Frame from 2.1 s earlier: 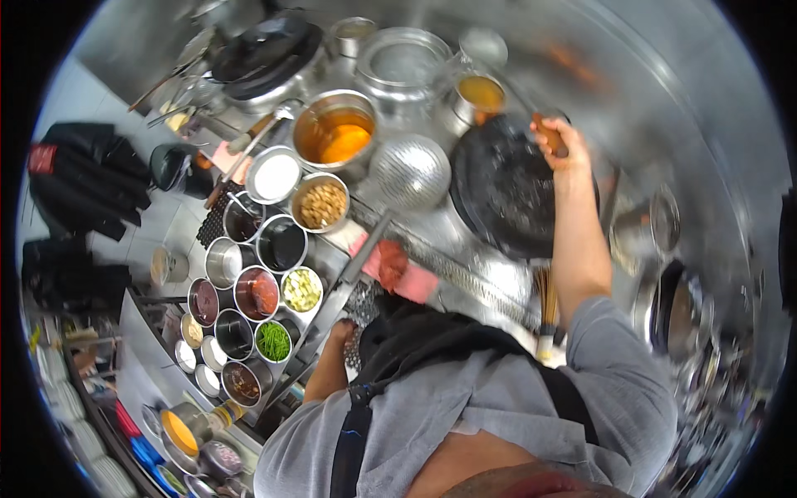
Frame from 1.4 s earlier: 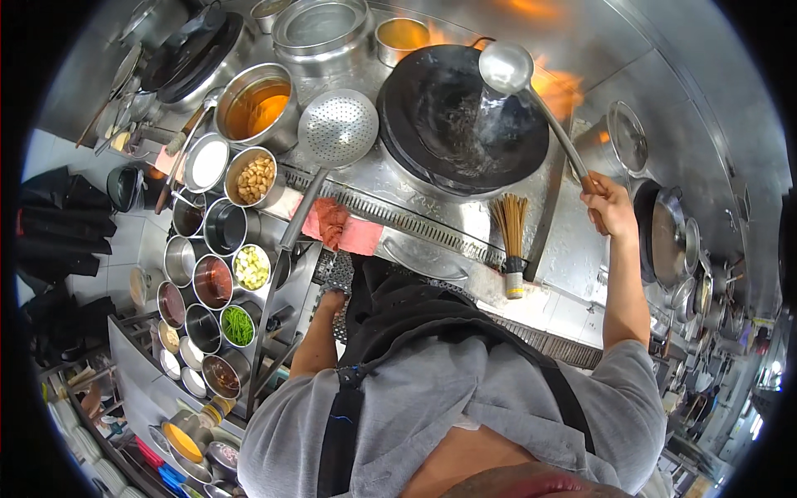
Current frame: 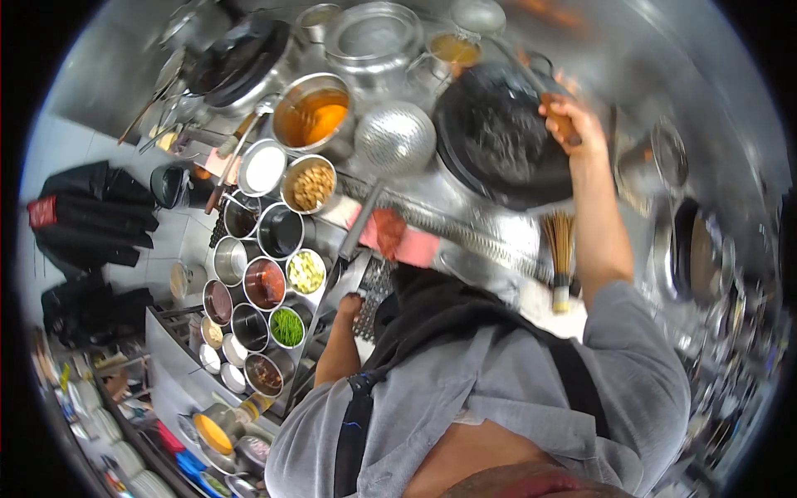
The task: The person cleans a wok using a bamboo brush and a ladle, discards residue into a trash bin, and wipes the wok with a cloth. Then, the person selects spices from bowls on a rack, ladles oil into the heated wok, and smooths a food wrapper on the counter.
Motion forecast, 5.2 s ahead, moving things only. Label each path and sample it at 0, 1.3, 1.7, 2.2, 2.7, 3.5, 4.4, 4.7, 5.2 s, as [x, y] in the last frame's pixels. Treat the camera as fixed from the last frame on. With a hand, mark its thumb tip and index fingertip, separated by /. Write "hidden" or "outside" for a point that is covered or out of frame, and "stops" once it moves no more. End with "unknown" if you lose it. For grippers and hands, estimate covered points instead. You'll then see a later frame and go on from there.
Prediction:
steel ladle with wooden handle: [521, 68] [624, 259] [453, 118] [360, 42] [383, 30] [363, 23] [447, 2] [500, 92] [552, 189]
bamboo wok brush: [559, 255] [559, 255] [559, 255] [559, 255] [559, 255] [561, 251] [564, 265] [581, 269] [586, 280]
left hand: [363, 303]/[361, 302] [545, 297]/[547, 283] [456, 182]/[447, 171] [342, 67]/[340, 68] [374, 27]/[372, 28] [347, 45]/[341, 49] [398, 30]/[403, 16] [423, 130]/[438, 108] [545, 264]/[530, 222]
right hand: [554, 104]/[543, 96] [574, 305]/[597, 278] [523, 277]/[542, 244] [542, 347]/[551, 345] [516, 373]/[522, 374] [547, 300]/[563, 285] [572, 303]/[578, 286] [575, 300]/[586, 288] [589, 319]/[596, 309]

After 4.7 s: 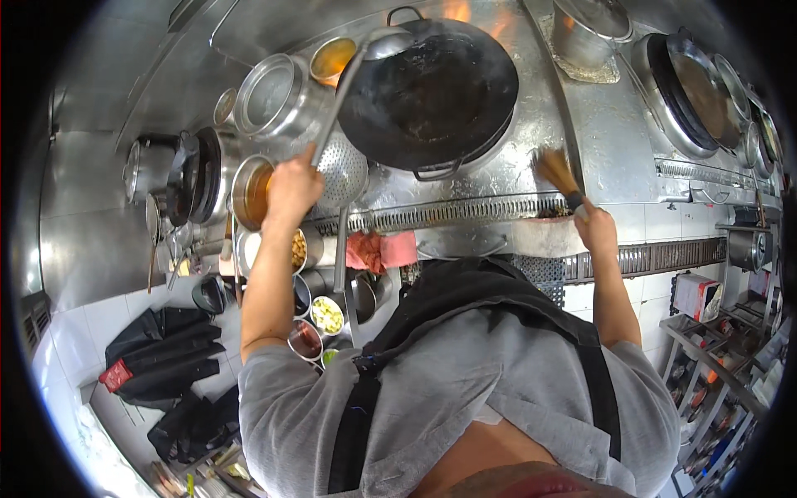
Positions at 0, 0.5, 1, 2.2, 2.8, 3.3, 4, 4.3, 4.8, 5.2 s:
steel ladle with wooden handle: [344, 92] [457, 130] [504, 111] stops
bamboo wok brush: [563, 183] [572, 194] [456, 169] [390, 220] [390, 229] [377, 214] [483, 212] [555, 196] [597, 203] [620, 162]
large perforated steel skimmer: [341, 182] [341, 182] [342, 183] [329, 156] [331, 196] [305, 221] [326, 185] [332, 189] [332, 182] [336, 178]
left hand: [314, 171]/[314, 144] [511, 206]/[473, 173] [356, 264]/[345, 257] [331, 225]/[326, 215] [336, 278]/[335, 273] [301, 320]/[299, 306] [317, 272]/[316, 264] [318, 273]/[319, 267] [324, 260]/[314, 251] [370, 221]/[363, 204]
right hand: [577, 218]/[584, 198] [601, 231]/[606, 214] [546, 231]/[552, 190] [450, 216]/[430, 211] [467, 250]/[452, 220] [420, 240]/[415, 212] [533, 226]/[518, 208] [593, 216]/[584, 194] [611, 246]/[622, 227] [634, 205]/[640, 185]

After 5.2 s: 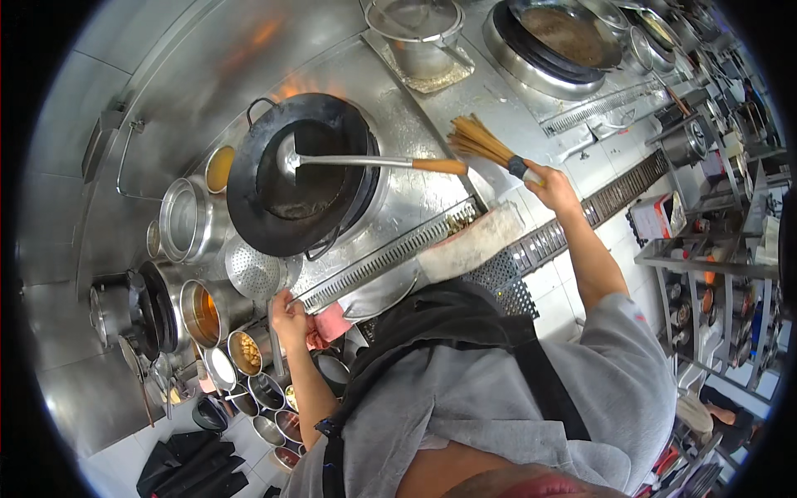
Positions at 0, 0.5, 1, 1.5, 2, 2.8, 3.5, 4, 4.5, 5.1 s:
steel ladle with wooden handle: [367, 162] [367, 162] [367, 162] [367, 162] [367, 162] [367, 162] [367, 162] [333, 163] [211, 210] [412, 218]
bamboo wok brush: [493, 149] [486, 99] [544, 118] [594, 146] [539, 202] [461, 107] [451, 180] [494, 212] [463, 196] [430, 224]
left hand: [296, 305]/[285, 293] [342, 322]/[335, 310] [355, 294]/[350, 279] [357, 303]/[352, 287] [362, 288]/[360, 271] [371, 307]/[367, 291] [387, 248]/[378, 224] [387, 189]/[395, 178] [191, 278]/[158, 274] [416, 218]/[411, 192]
right hand: [530, 181]/[530, 158] [514, 141]/[511, 120] [560, 162]/[563, 145] [597, 181]/[608, 165] [558, 242]/[554, 216] [484, 151]/[481, 130] [501, 204]/[490, 184] [544, 249]/[550, 228] [506, 216]/[505, 185] [490, 203]/[484, 196]

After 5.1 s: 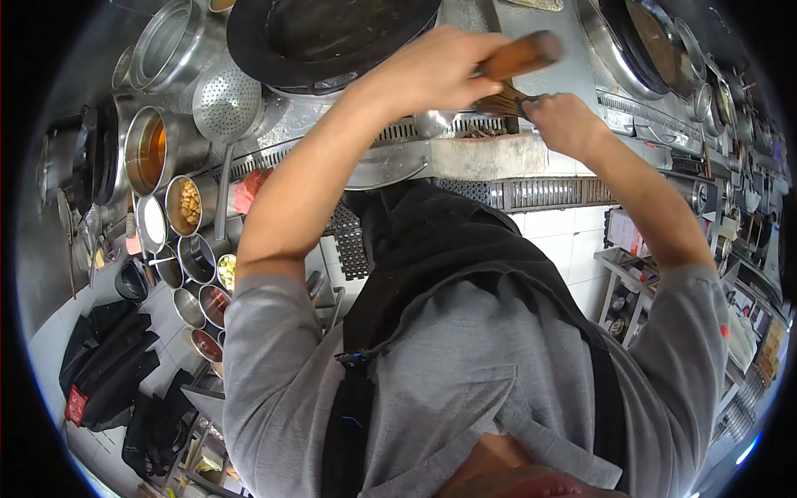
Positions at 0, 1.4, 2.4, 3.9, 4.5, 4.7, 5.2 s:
steel ladle with wooden handle: [463, 93] [512, 83] [378, 91] [646, 186] [433, 102] [378, 120] [441, 155]
bamboo wok brush: [508, 103] hidden [520, 98] [671, 198] [648, 200] [618, 143] [639, 136]
left hand: [496, 88]/[504, 60] [570, 94]/[577, 78] [364, 88]/[366, 70] [696, 204]/[699, 191] [598, 204]/[591, 117] [499, 223]/[442, 117] [656, 390]/[648, 362]
right hand: [543, 122]/[538, 113] [508, 136]/[510, 138] [519, 134]/[514, 149] [553, 328]/[548, 331] [519, 176]/[529, 157] [485, 169]/[498, 138] [502, 149]/[513, 119]

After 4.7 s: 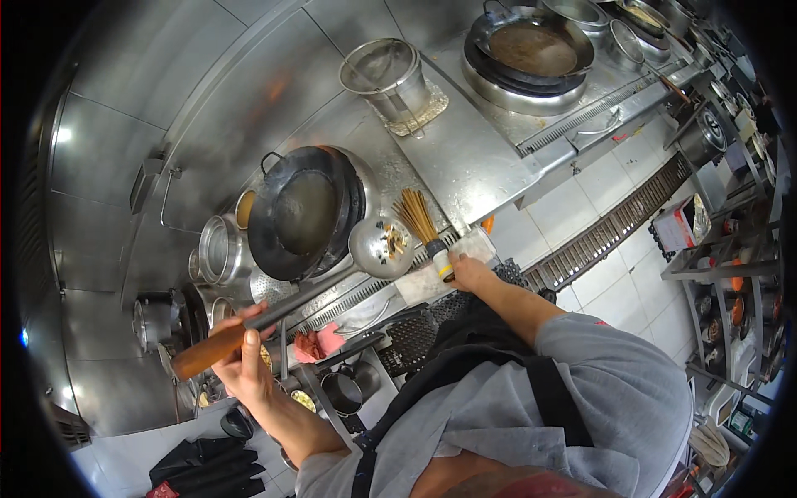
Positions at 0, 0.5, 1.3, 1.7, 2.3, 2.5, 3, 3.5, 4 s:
steel ladle with wooden handle: [308, 296] [348, 286] [620, 59] [624, 33] [633, 31] [634, 32] [634, 37] stops
bamboo wok brush: [425, 232] [462, 199] [709, 149] [688, 71] [669, 41] [665, 38] [673, 45] [665, 46] [661, 46]
left hand: [252, 332]/[235, 314] [257, 367]/[236, 348] [594, 42]/[586, 30] [617, 31]/[610, 21] [631, 32]/[622, 25] [632, 32]/[624, 25] [634, 39]/[627, 31] stops
right hand: [450, 282]/[450, 253] [449, 262]/[457, 230] [683, 220]/[687, 214] [693, 128]/[697, 119] [679, 73]/[674, 64] [678, 72]/[669, 62] [687, 81]/[681, 68] [676, 92]/[671, 80] [676, 90]/[666, 78]

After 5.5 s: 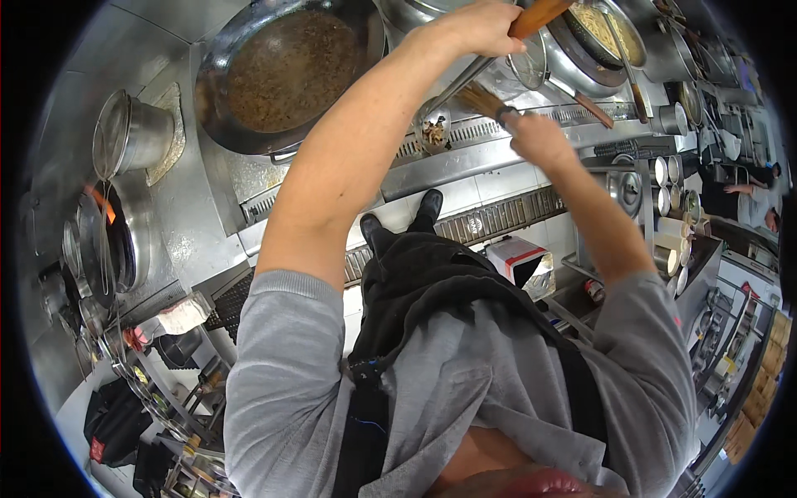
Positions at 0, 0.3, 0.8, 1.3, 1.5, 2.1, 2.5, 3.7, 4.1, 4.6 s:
steel ladle with wooden handle: [463, 77] [427, 69] [459, 83] [431, 88] [409, 90] [241, 223] [207, 344] [430, 86] [378, 108] [390, 107]
bamboo wok brush: [488, 105] [486, 109] [421, 136] [394, 152] [410, 129] [533, 168] [503, 111] [466, 120] [505, 111] [482, 109]
left hand: [523, 46]/[525, 29] [469, 35]/[462, 16] [513, 80]/[518, 60] [494, 66]/[494, 51] [469, 52]/[470, 37] [209, 226]/[198, 204] [172, 394]/[161, 381] [447, 44]/[421, 36] [369, 70]/[344, 69] [397, 41]/[363, 38]
right hand: [519, 140]/[507, 120] [531, 134]/[517, 113] [447, 137]/[449, 135] [423, 153]/[425, 152] [451, 131]/[450, 129] [556, 224]/[550, 210] [522, 154]/[534, 135] [496, 163]/[502, 139] [526, 159]/[535, 140] [519, 154]/[523, 121]

